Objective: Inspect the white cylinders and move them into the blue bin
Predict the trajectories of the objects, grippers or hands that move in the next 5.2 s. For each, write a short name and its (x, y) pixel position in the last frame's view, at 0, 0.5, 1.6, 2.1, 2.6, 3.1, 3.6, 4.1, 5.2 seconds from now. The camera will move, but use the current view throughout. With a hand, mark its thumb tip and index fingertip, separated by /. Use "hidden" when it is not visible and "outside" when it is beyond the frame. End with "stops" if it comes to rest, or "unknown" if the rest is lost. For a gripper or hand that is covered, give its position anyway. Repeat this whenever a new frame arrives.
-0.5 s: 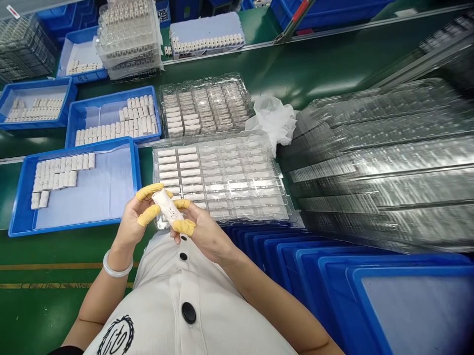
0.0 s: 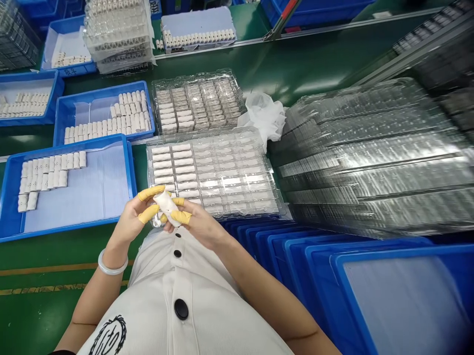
white cylinder: (167, 207) (187, 205) (185, 202) (178, 208) hidden hidden hidden hidden hidden
white cylinder: (23, 202) (23, 202) (20, 198) (77, 195) (121, 205) (132, 205) (128, 210) (142, 199) (134, 197)
white cylinder: (33, 200) (33, 200) (31, 196) (89, 194) (136, 201) (149, 201) (150, 206) (161, 197) (159, 196)
left hand: (157, 204)/(161, 188) (129, 192)/(131, 188) (37, 192)/(30, 195) (96, 194)/(101, 193) (139, 212)/(141, 197) (147, 212)/(148, 197) (138, 204)/(144, 195) (139, 196)/(147, 190) (137, 189)/(151, 186)
right hand: (172, 209)/(166, 207) (196, 212)/(190, 207) (181, 210)/(184, 213) (138, 201)/(138, 197) (149, 208)/(142, 192) (156, 207)/(149, 188) (155, 203)/(153, 199) (167, 188)/(159, 193) (175, 181)/(154, 186)

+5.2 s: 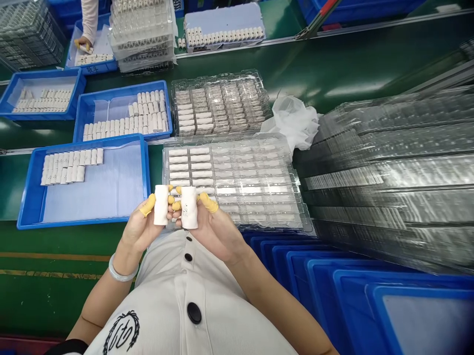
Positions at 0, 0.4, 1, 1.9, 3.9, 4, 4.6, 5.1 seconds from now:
white cylinder: (161, 205) (162, 205) (163, 207) (160, 207) (168, 211) (176, 213) hidden hidden
white cylinder: (189, 207) (189, 207) (198, 209) (187, 210) (198, 215) (201, 215) (230, 194) (247, 182)
left hand: (156, 193)/(170, 191) (155, 195)/(169, 188) (155, 194)/(169, 189) (156, 193)/(170, 189) (164, 195)/(176, 195) (174, 198)/(181, 195) unknown
right hand: (197, 188)/(175, 192) (195, 192)/(175, 189) (185, 204)/(185, 203) (196, 189)/(176, 195) (187, 206)/(184, 206) (181, 200)/(183, 204) unknown

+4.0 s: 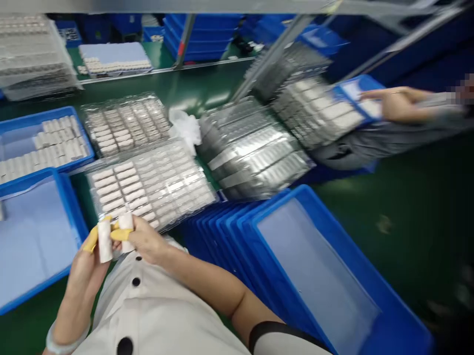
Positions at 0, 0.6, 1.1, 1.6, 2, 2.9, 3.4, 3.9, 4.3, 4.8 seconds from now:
white cylinder: (105, 241) hidden hidden hidden (146, 167) stops
white cylinder: (127, 231) (152, 200) (165, 184) (141, 164) (142, 163) stops
white cylinder: outside outside outside outside outside outside (56, 244) (82, 236) (85, 237) (99, 238)
white cylinder: outside outside outside outside outside outside (72, 234) (102, 229) (105, 230) (121, 224)

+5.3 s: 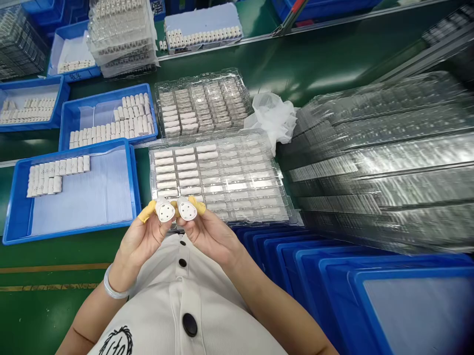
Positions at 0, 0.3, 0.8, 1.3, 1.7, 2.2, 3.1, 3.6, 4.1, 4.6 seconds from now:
white cylinder: (164, 210) (159, 213) (157, 213) (157, 213) (157, 213) (164, 215) (145, 183) (130, 120) (135, 122) (140, 125)
white cylinder: (187, 209) (186, 215) (185, 215) (185, 219) (185, 211) (186, 205) (191, 210) (206, 210) (230, 195) (233, 187)
left hand: (153, 205)/(164, 198) (153, 198)/(165, 193) (150, 194)/(167, 207) (152, 195)/(168, 199) (155, 192)/(169, 204) (169, 206)/(171, 194) (143, 170)/(150, 173) (151, 110)/(148, 110) unknown
right hand: (186, 196)/(178, 201) (185, 202)/(174, 199) (193, 188)/(174, 187) (187, 201)/(176, 193) (192, 191)/(175, 192) (176, 198)/(179, 188) (186, 200)/(185, 198) (198, 210)/(197, 205) (218, 192)/(204, 185) (217, 192)/(199, 195)

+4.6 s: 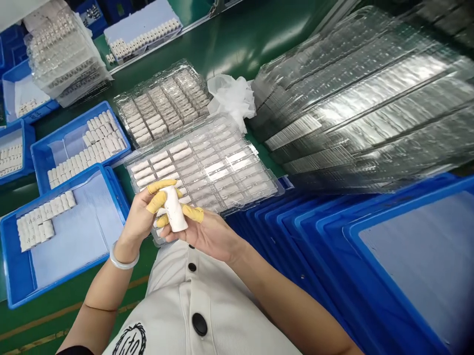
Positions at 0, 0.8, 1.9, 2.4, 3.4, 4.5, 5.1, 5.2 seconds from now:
white cylinder: (175, 209) (161, 213) (159, 215) (183, 163) stops
white cylinder: (36, 235) (36, 235) (36, 235) (36, 235) (75, 226) (109, 257) (130, 239) (132, 236)
white cylinder: (42, 232) (42, 232) (42, 232) (42, 232) (84, 223) (122, 252) (138, 241) (141, 238)
left hand: (167, 194)/(174, 186) (148, 207)/(154, 189) (151, 214)/(153, 195) (113, 223)/(115, 219) (88, 216)/(97, 215) (138, 244)/(134, 228) (131, 225)/(136, 219) (132, 226)/(136, 218)
right hand: (180, 205)/(165, 212) (166, 226)/(156, 217) (164, 221)/(159, 214) (186, 164)/(183, 163) (133, 219)/(132, 211) (145, 237)/(130, 225) (150, 214)/(143, 223) (152, 212)/(143, 223)

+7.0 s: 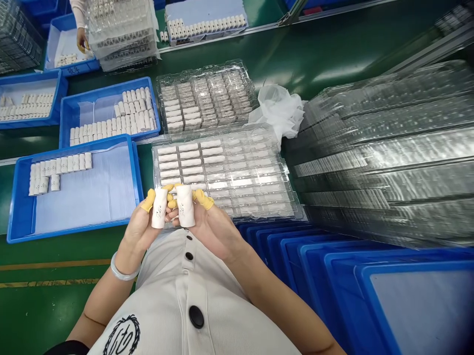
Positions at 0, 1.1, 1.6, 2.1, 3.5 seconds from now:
left hand: (153, 188)/(173, 196) (150, 190)/(166, 186) (148, 185)/(163, 182) (153, 189)/(165, 187) (148, 191)/(165, 188)
right hand: (194, 187)/(170, 193) (193, 186)/(171, 191) (188, 193)/(172, 193) (191, 188)/(177, 192) (191, 196)/(173, 196)

